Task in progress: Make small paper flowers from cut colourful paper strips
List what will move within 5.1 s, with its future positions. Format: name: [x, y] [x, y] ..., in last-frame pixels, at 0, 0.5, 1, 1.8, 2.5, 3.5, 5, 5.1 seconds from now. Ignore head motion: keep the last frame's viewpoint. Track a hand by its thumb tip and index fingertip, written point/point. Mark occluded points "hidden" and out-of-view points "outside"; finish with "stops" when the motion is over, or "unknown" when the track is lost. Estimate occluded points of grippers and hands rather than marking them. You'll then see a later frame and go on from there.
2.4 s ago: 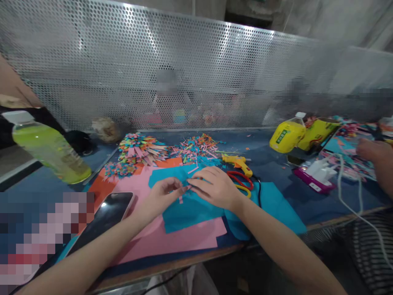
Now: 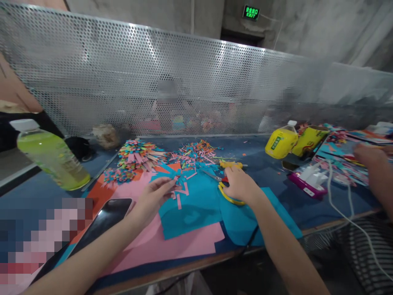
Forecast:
small pink and blue paper flower: [179, 179] [173, 177] [169, 176] [171, 174] [169, 178] [167, 176] [190, 191] [189, 192]
scissors with red and yellow handles: [223, 183] [220, 182] [204, 183] [204, 184] [203, 184] [202, 183] [221, 186] [221, 186]
left hand: [175, 181]/[174, 182] [170, 177]/[168, 177] [170, 176]/[169, 177] [171, 178]/[170, 176] [165, 173]/[167, 178] [165, 173]/[166, 179] [186, 192]/[185, 190] [187, 194]/[184, 190]
right hand: [226, 186]/[227, 177] [233, 188]/[229, 180] [200, 189]/[209, 178] [202, 188]/[211, 178] [200, 187]/[212, 180] [202, 186]/[211, 180] [194, 195]/[195, 192] [194, 197]/[194, 193]

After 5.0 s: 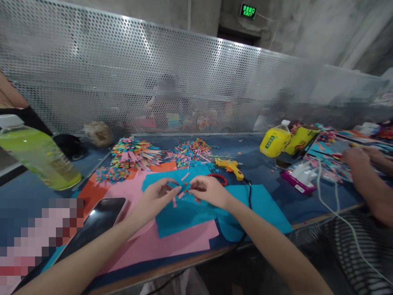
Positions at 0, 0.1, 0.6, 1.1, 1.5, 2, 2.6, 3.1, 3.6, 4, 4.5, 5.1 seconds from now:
left hand: [181, 190]/[180, 188] [181, 192]/[179, 189] [179, 189]/[174, 192] [180, 189]/[180, 191] [175, 186]/[172, 175] [177, 196]/[185, 186] [177, 192]/[181, 186] [181, 202]/[188, 192] [180, 191]/[179, 183] [182, 193]/[182, 177] [180, 194]/[176, 166] [181, 192]/[177, 169]
right hand: [189, 193]/[190, 190] [188, 195]/[189, 191] [197, 216]/[192, 212] [189, 196]/[189, 189] [191, 194]/[189, 185] [191, 195]/[188, 184] [192, 191]/[188, 185] [193, 190]/[188, 186] [192, 194]/[193, 192] [191, 188]/[192, 191] [191, 191]/[194, 193] [192, 188]/[195, 192]

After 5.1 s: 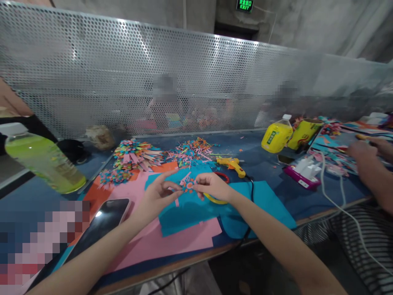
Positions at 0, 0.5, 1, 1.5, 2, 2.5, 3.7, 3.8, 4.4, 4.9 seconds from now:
small pink and blue paper flower: [189, 185] [192, 175] [184, 189] [184, 183] [196, 170] [188, 185] stops
left hand: [181, 191]/[177, 168] [173, 180]/[171, 168] [184, 192]/[180, 171] [183, 194]/[178, 176] [183, 200]/[182, 178] [178, 188]/[182, 180] [182, 190]/[182, 184] [181, 190]/[183, 183] [178, 190]/[183, 181] [179, 189]/[182, 178]
right hand: [192, 187]/[197, 190] [197, 176]/[198, 181] [187, 193]/[186, 196] [189, 186]/[190, 191] [199, 172]/[204, 178] [193, 184]/[195, 186] [193, 188]/[193, 191] [193, 188]/[194, 191] [192, 188]/[194, 191] [193, 185]/[196, 189]

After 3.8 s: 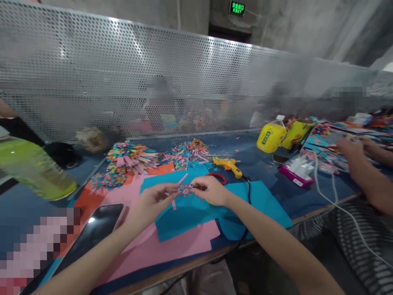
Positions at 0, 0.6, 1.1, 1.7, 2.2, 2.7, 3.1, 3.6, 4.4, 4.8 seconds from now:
small pink and blue paper flower: [185, 191] [184, 191] [185, 188] [184, 190] [184, 186] [176, 198] [176, 199] [178, 199] [180, 192] [182, 190]
left hand: [178, 193]/[180, 186] [174, 193]/[180, 183] [176, 192]/[179, 181] [177, 191]/[178, 181] [172, 185]/[174, 172] [179, 190]/[175, 185] [180, 191]/[175, 184] [180, 194]/[177, 184] [173, 184]/[173, 176] [175, 188]/[176, 178]
right hand: [190, 191]/[191, 193] [189, 190]/[191, 193] [190, 187]/[193, 191] [189, 190]/[194, 192] [193, 186]/[192, 187] [191, 201]/[182, 195] [191, 201]/[183, 195] [191, 202]/[184, 196] [186, 191]/[191, 196] [187, 189]/[193, 195]

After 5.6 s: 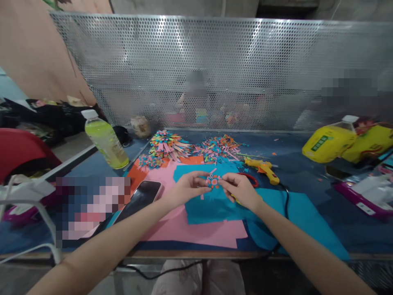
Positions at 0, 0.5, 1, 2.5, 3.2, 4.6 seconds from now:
small pink and blue paper flower: [214, 182] [210, 175] [212, 173] [210, 174] [213, 178] [213, 182]
left hand: [212, 190]/[212, 176] [208, 183]/[205, 173] [208, 181]/[206, 166] [207, 181]/[204, 169] [209, 184]/[206, 173] [211, 188]/[209, 175]
right hand: [219, 182]/[223, 187] [216, 192]/[216, 197] [215, 189]/[213, 183] [229, 184]/[219, 178] [226, 180]/[215, 177] [223, 180]/[218, 185]

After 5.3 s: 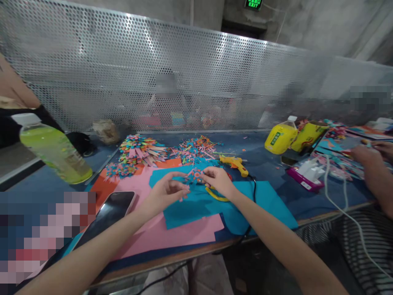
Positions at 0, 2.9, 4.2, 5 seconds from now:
small pink and blue paper flower: [196, 175] [188, 196] stops
left hand: [189, 190]/[186, 176] [200, 236]/[212, 217] [199, 244]/[205, 218] [206, 237]/[209, 217]

